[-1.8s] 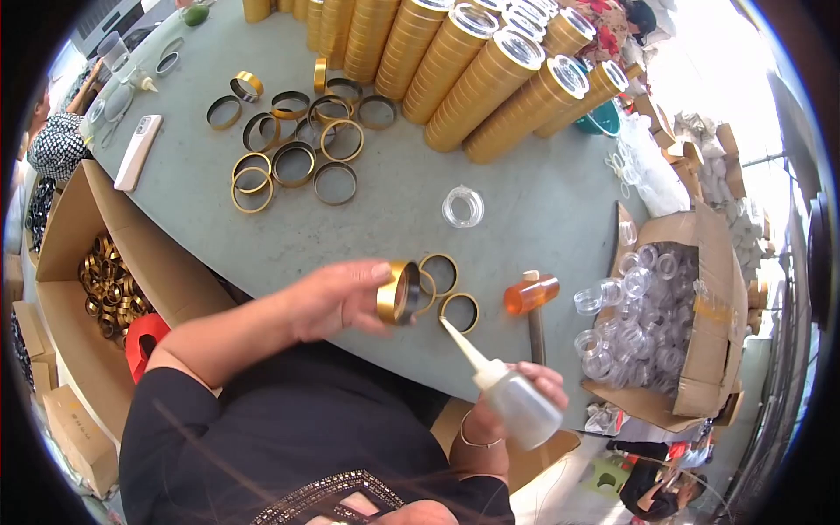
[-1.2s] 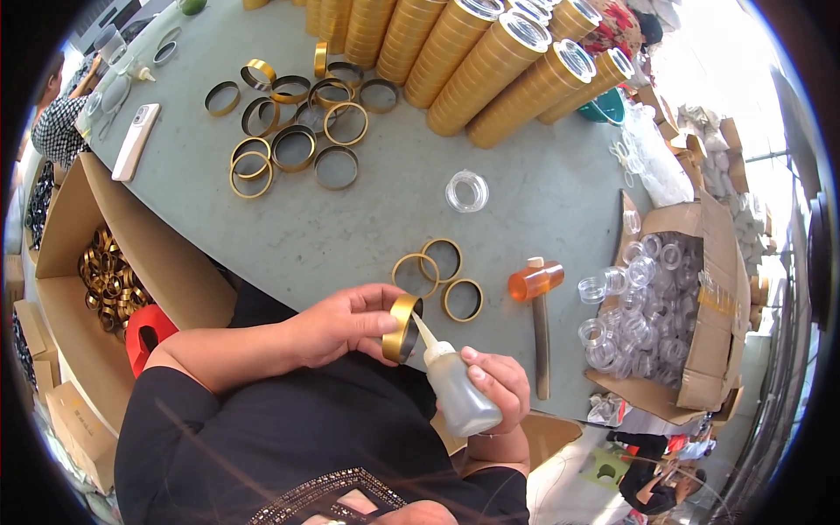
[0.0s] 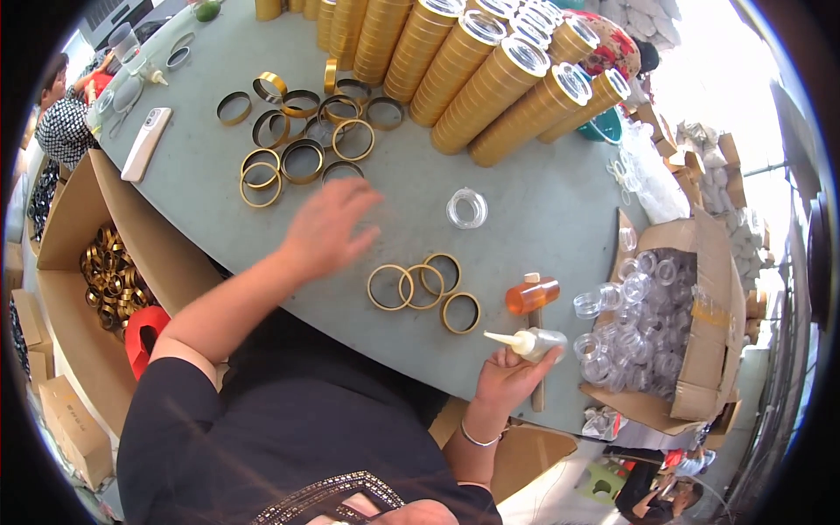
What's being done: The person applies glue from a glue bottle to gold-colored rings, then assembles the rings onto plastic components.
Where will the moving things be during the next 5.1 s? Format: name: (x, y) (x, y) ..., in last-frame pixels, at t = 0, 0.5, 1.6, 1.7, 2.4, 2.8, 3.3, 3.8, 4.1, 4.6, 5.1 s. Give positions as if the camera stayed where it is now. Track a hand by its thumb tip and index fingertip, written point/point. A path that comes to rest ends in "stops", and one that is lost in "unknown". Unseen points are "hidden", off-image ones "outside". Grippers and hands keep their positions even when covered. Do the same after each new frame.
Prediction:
translucent glue bottle: (537, 344) (536, 340) (456, 388) (452, 387) (491, 366) (485, 323) (531, 334) (490, 388) (426, 398) (474, 369) (484, 307)
gold ring: (343, 175) (336, 242) (382, 319) (383, 321) (394, 352) (403, 372) (341, 240) stops
gold ring: (260, 185) (260, 185) (260, 185) (260, 185) (260, 185) (260, 185) (260, 185) (362, 302) (378, 328) (394, 348) (406, 357)
left hand: (372, 243)/(379, 203) (328, 228)/(324, 228) (370, 282)/(397, 317) (370, 283)/(400, 320) (390, 373)/(420, 331) (393, 367)/(416, 365) (324, 230)/(304, 173) (338, 271)/(368, 285) (358, 285)/(391, 333) (375, 370)/(402, 314) (383, 360)/(406, 356)
right hand: (562, 350)/(540, 334) (563, 348)/(535, 324) (410, 401)/(474, 369) (408, 401)/(468, 369) (465, 375)/(495, 341) (503, 310)/(478, 308) (558, 338)/(533, 318) (456, 403)/(514, 358) (386, 417)/(436, 378) (437, 374)/(477, 342) (505, 299)/(474, 294)

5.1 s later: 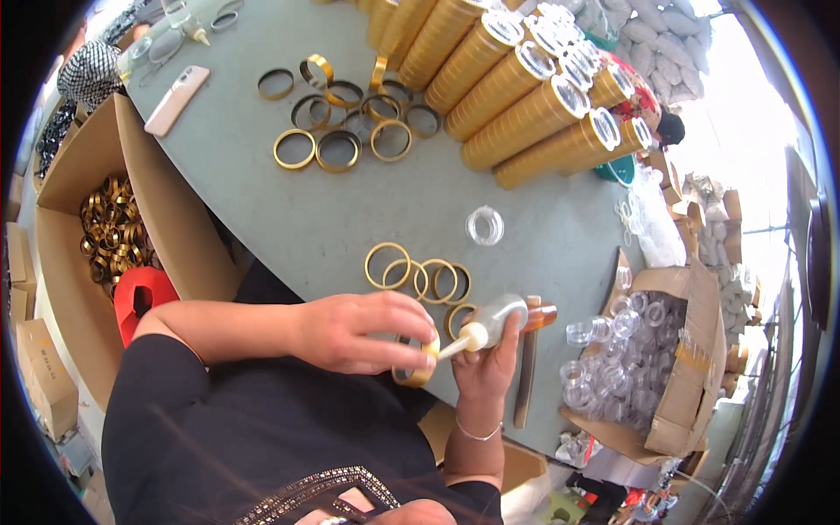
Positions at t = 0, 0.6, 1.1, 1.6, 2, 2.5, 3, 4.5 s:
translucent glue bottle: (493, 323) (517, 335) (522, 358) (523, 351) (476, 397) (452, 391) (516, 341) (513, 393)
gold ring: (417, 360) (409, 285) stops
gold ring: (294, 148) (297, 156) (346, 174) (322, 169) (387, 290) (402, 326) (430, 367) (382, 223)
gold ring: hidden hidden hidden hidden (326, 165) (326, 165) (326, 165) (365, 283)
left hand: (398, 359)/(424, 357) (310, 179)/(301, 133) (353, 205)/(347, 173) (330, 199)/(331, 135) (352, 232)/(391, 281) (380, 309)/(407, 292) (404, 363)/(431, 369) (345, 268)/(367, 254)
right hand: (514, 318)/(485, 309) (546, 344)/(518, 323) (507, 390)/(534, 325) (508, 382)/(536, 323) (422, 411)/(506, 371) (407, 394)/(467, 367) (526, 332)/(509, 323) (499, 411)/(535, 360)

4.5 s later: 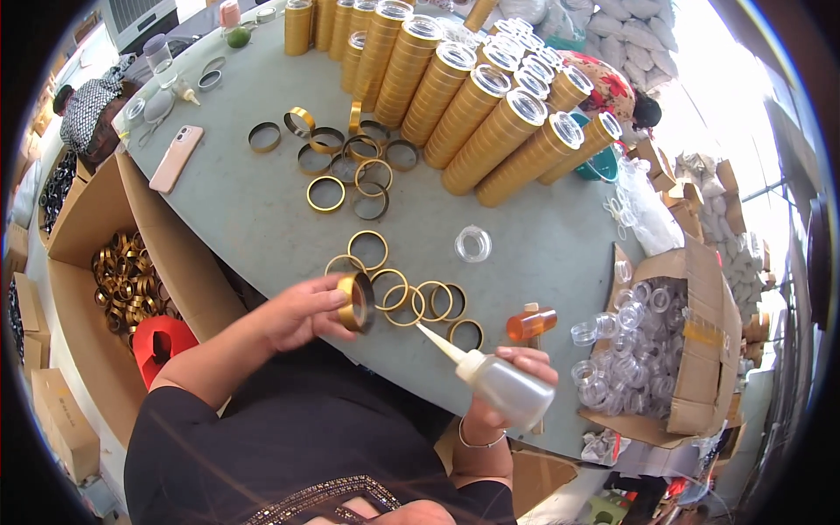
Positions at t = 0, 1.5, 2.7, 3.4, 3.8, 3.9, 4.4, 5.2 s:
translucent glue bottle: (507, 387) (521, 332) (447, 413) (491, 365) (485, 326) (496, 317) (533, 329) (540, 336)
gold ring: (356, 302) (334, 274) (325, 258) stops
gold ring: (325, 193) (325, 193) (378, 329) (405, 364) (415, 376) (403, 338) (390, 286) (390, 286)
gold ring: (370, 202) (370, 202) (370, 202) (370, 202) (370, 202) (370, 202) (370, 202) (277, 220)
left hand: (340, 293)/(360, 280) (339, 310)/(343, 267) (353, 299)/(389, 322) (386, 372)/(416, 354) (387, 372)/(424, 383) (373, 343)/(405, 325) (360, 230)/(339, 186) (287, 242)/(284, 196)
right hand: (494, 406)/(525, 355) (542, 329)/(516, 312) (408, 433)/(465, 390) (471, 368)/(493, 343) (506, 310)/(476, 312) (518, 307)/(481, 305) (558, 331)/(535, 308) (566, 346)/(543, 311)

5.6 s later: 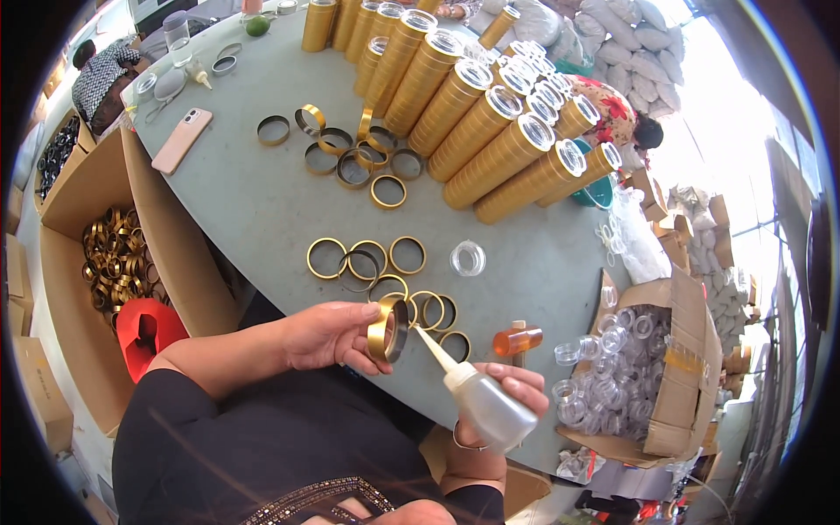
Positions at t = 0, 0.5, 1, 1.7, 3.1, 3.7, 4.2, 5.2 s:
translucent glue bottle: (491, 407) (452, 405) (491, 349) (521, 342) (490, 388) (499, 337) (532, 341) (514, 379)
gold ring: (388, 331) (395, 349) (413, 382) (323, 224) stops
gold ring: (387, 190) (387, 190) (387, 190) (387, 190) (421, 354) (426, 380) (361, 220) (361, 220)
gold ring: (335, 140) (335, 140) (335, 140) (335, 140) (335, 140) (335, 140) (335, 140) (311, 239)
left hand: (370, 305)/(396, 318) (387, 348)/(405, 329) (396, 381)/(424, 382) (360, 223)/(355, 183) (404, 379)/(436, 323) (406, 371)/(437, 376) (321, 201)/(307, 167) (306, 260)/(317, 224)
right hand: (453, 431)/(514, 382) (405, 417)/(460, 385) (501, 341)/(485, 331) (544, 348)/(526, 324) (446, 388)/(491, 359) (526, 326)/(491, 323) (557, 347)/(528, 327) (496, 398)/(532, 349)

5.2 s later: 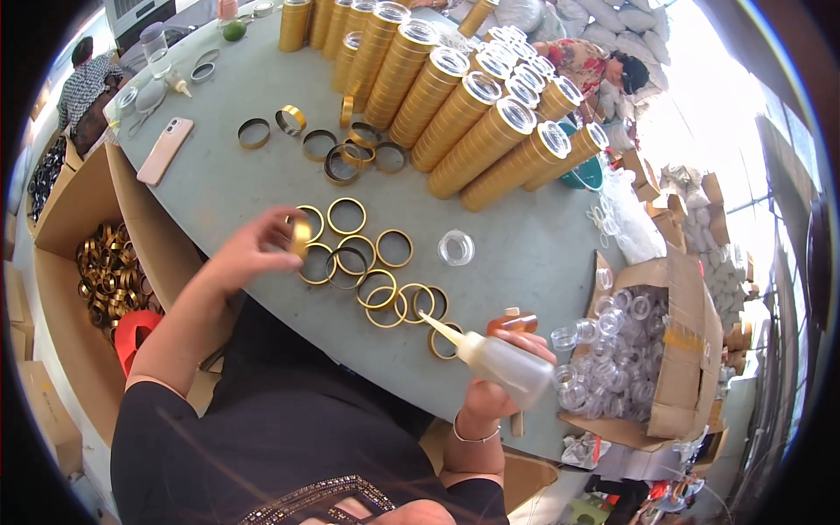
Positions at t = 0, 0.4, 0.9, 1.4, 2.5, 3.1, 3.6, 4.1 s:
translucent glue bottle: (507, 367) (438, 397) (451, 393) (474, 319) (521, 329) (433, 399) (460, 380) (473, 323)
gold ring: (294, 238) (373, 337) (377, 348) (399, 364) (305, 210) stops
gold ring: (253, 133) (253, 133) (253, 133) (253, 133) (234, 177) (361, 334) (377, 347) (391, 369)
left hand: (291, 259)/(300, 222) (351, 296)/(380, 335) (368, 372)/(390, 315) (379, 370)/(397, 371) (239, 199)/(234, 157) (341, 294)/(373, 330) (370, 379)/(389, 313) (375, 370)/(398, 382)
right hand: (488, 388)/(523, 336) (390, 426)/(451, 371) (405, 396)/(454, 360) (494, 302)/(464, 305) (549, 336)/(516, 309) (391, 425)/(448, 375) (415, 386)/(460, 351) (493, 305)/(462, 309)

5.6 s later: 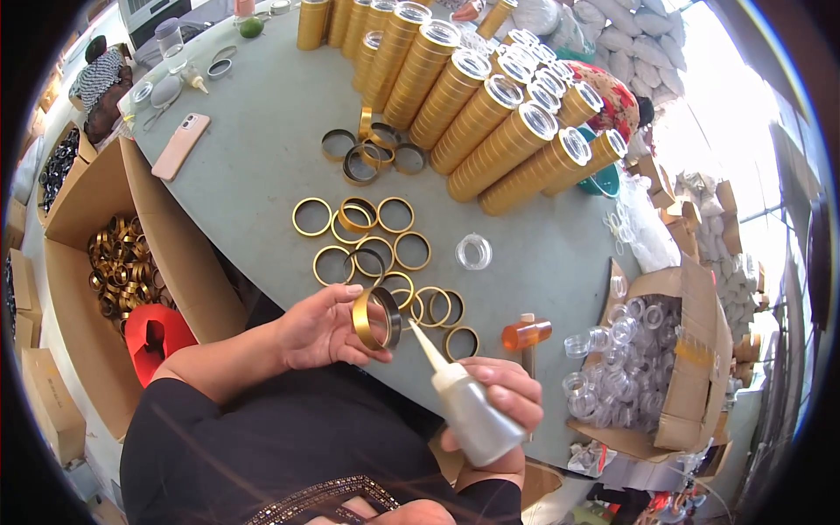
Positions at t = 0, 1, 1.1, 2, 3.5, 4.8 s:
translucent glue bottle: (475, 415) (494, 382) (504, 368) (524, 312) (453, 402) (533, 334)
gold ring: (377, 319) (410, 361) (413, 369) (297, 205) stops
gold ring: (337, 144) (337, 144) (337, 144) (337, 144) (386, 350) (418, 227)
left hand: (352, 284)/(382, 315) (393, 379)/(423, 332) (393, 377)/(425, 361) (328, 161)/(337, 124) (376, 331)/(399, 331) (393, 183)/(378, 139)
right hand: (426, 441)/(495, 392) (465, 385)/(492, 356) (496, 368)/(507, 343) (543, 318)/(521, 291) (434, 396)/(463, 376) (552, 338)/(531, 318)

